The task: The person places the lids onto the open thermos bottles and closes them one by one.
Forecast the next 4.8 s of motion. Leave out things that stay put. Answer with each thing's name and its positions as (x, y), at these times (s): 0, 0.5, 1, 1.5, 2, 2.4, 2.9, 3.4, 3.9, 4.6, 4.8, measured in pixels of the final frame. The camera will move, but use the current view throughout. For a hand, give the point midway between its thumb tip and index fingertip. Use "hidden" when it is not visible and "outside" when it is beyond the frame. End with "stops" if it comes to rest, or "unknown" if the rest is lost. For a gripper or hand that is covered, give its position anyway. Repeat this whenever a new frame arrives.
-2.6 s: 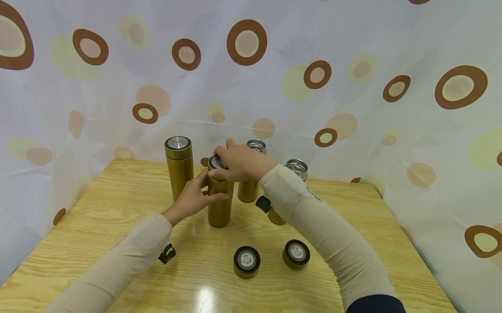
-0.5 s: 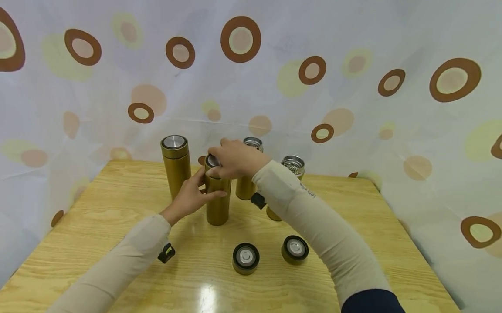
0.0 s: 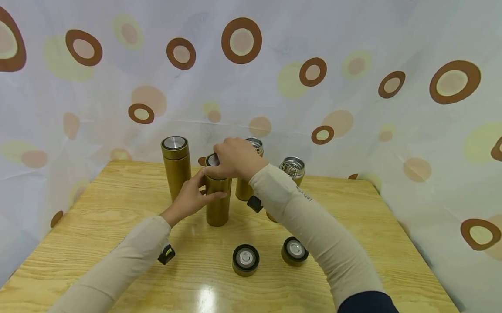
right hand: (221, 167) (220, 164) (218, 164) (219, 168) (219, 167) (218, 165) (217, 163) (250, 199) (249, 252) (248, 256) (251, 251)

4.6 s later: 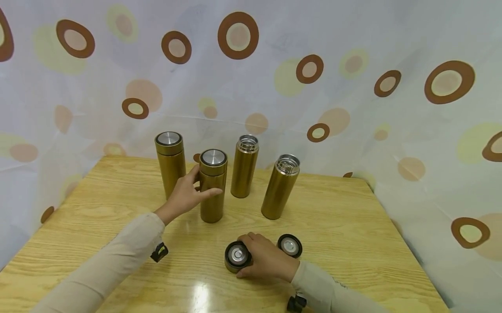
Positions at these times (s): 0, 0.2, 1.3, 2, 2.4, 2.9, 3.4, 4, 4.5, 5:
gold thermos lid with black rim: (238, 256) (241, 250) (297, 232) (310, 224) (314, 227) (311, 228) (309, 229) (310, 226) (317, 199) (306, 161)
left hand: (223, 175) (223, 175) (236, 133) (261, 139) (259, 147) (253, 150) (250, 155) (251, 159) stops
right hand: (243, 253) (245, 248) (299, 227) (311, 222) (316, 224) (312, 225) (311, 227) (311, 224) (318, 197) (310, 159)

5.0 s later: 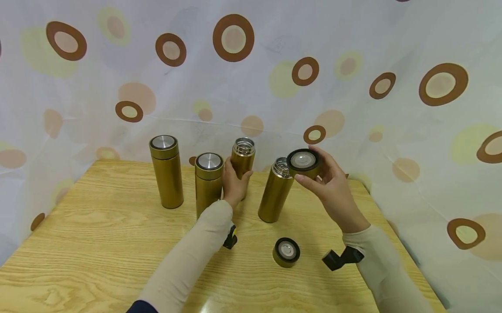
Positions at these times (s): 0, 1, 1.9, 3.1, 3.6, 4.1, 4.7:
gold thermos lid with black rim: (304, 163) (262, 129) (243, 143) stops
right hand: (307, 162) (268, 124) (246, 141) stops

